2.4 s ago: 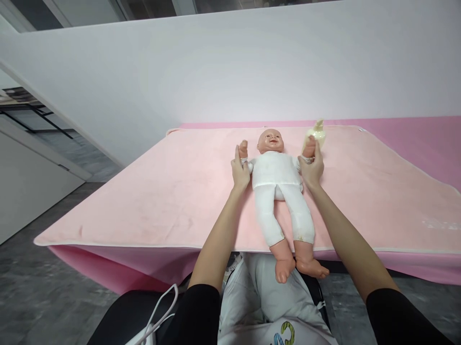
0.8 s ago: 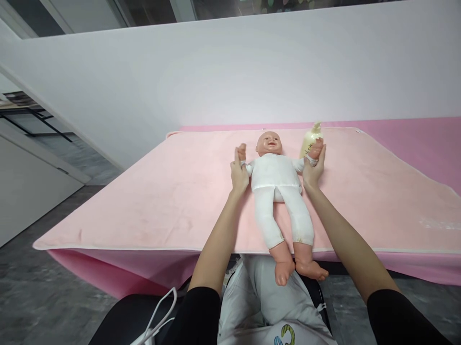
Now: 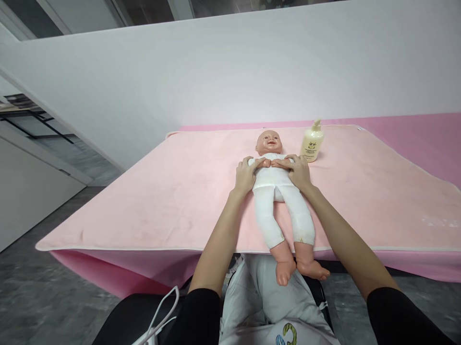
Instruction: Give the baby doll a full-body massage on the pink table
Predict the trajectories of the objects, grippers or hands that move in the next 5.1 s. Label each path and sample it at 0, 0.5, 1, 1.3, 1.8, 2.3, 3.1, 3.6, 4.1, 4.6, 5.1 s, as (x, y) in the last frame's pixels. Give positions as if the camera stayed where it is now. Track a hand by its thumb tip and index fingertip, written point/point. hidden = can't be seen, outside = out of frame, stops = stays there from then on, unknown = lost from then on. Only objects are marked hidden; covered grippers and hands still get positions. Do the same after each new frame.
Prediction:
left hand: (251, 170)/(263, 158) (252, 166)/(254, 150) unknown
right hand: (291, 166)/(275, 161) (293, 167)/(284, 151) (319, 161)/(327, 158) (310, 157)/(326, 145) (293, 167)/(282, 153) (294, 166)/(286, 150) (299, 160)/(310, 144) (314, 157)/(324, 147) (292, 166)/(282, 153) (293, 167)/(284, 152) (305, 158)/(321, 150)

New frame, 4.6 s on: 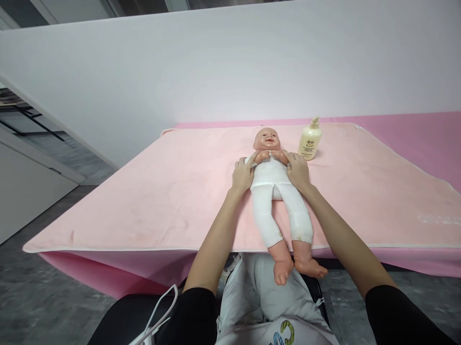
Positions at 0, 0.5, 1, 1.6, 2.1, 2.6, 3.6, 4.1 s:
left hand: (252, 168)/(256, 152) (237, 157)/(224, 151) (238, 158)/(221, 148) (250, 168)/(257, 152) (250, 168)/(253, 152) (229, 160)/(228, 158) (252, 166)/(249, 151) unknown
right hand: (291, 165)/(282, 150) (303, 156)/(319, 148) (310, 155)/(327, 144) (289, 164)/(279, 150) (292, 164)/(289, 145) (313, 158)/(326, 150) (293, 162)/(293, 144) (310, 156)/(322, 146)

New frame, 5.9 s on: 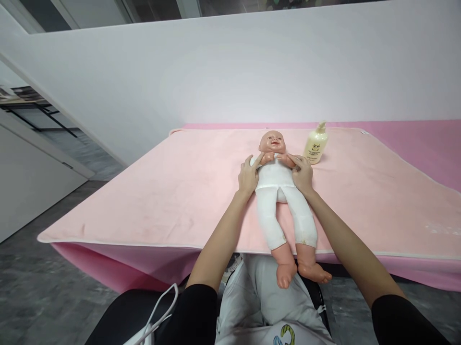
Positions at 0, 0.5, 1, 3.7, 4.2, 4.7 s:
baby doll with white cloth body: (278, 184) (278, 183) (278, 184) (278, 196) (277, 194) (276, 181)
left hand: (253, 171)/(261, 154) (252, 165)/(244, 148) (248, 165)/(235, 150) (257, 168)/(256, 171) (253, 170)/(251, 157) (257, 174)/(253, 173)
right hand: (296, 171)/(287, 154) (300, 164)/(308, 148) (306, 162)/(319, 148) (297, 161)/(297, 170) (294, 164)/(298, 159) (300, 168)/(301, 169)

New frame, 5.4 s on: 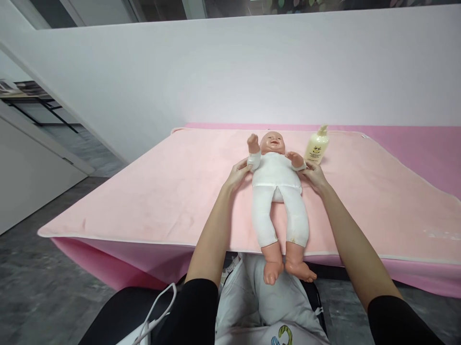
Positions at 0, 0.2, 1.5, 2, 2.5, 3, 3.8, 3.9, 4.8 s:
right hand: (297, 169)/(297, 161) (297, 166)/(297, 162) (304, 163)/(304, 159) (304, 170)/(301, 165) (299, 162)/(298, 163) (296, 163)/(300, 173) (307, 165)/(306, 164) (305, 167)/(306, 168) (299, 166)/(297, 162)

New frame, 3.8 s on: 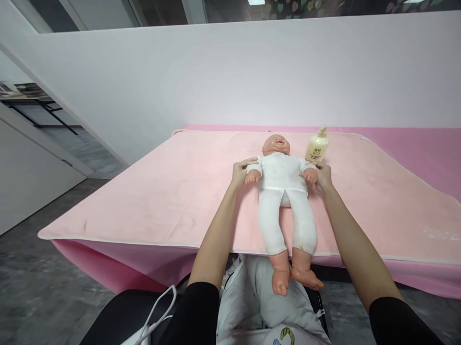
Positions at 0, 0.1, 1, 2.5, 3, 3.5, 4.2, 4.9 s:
left hand: (256, 169)/(258, 165) (258, 173)/(259, 170) (257, 164)/(255, 170) (258, 185)/(262, 176) (244, 159)/(242, 162) (245, 164)/(235, 157) (255, 172)/(261, 156) (258, 162)/(256, 155)
right hand: (307, 166)/(307, 165) (306, 169)/(307, 169) (300, 167)/(297, 164) (305, 176)/(300, 171) (305, 162)/(309, 161) (310, 166)/(326, 157) (302, 172)/(297, 157) (301, 162)/(297, 161)

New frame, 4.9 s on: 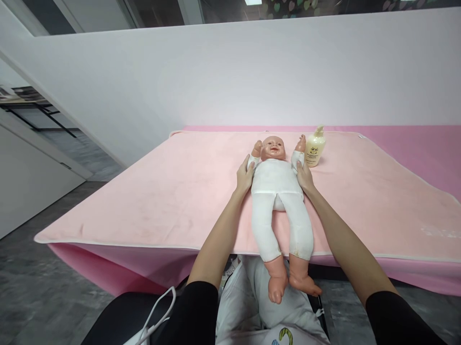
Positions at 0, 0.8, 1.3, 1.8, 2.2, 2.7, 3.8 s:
left hand: (255, 162)/(253, 155) (257, 176)/(256, 158) (256, 172)/(260, 165) (246, 180)/(260, 174) (255, 177)/(260, 176) (250, 179)/(258, 177) (265, 183)/(272, 175)

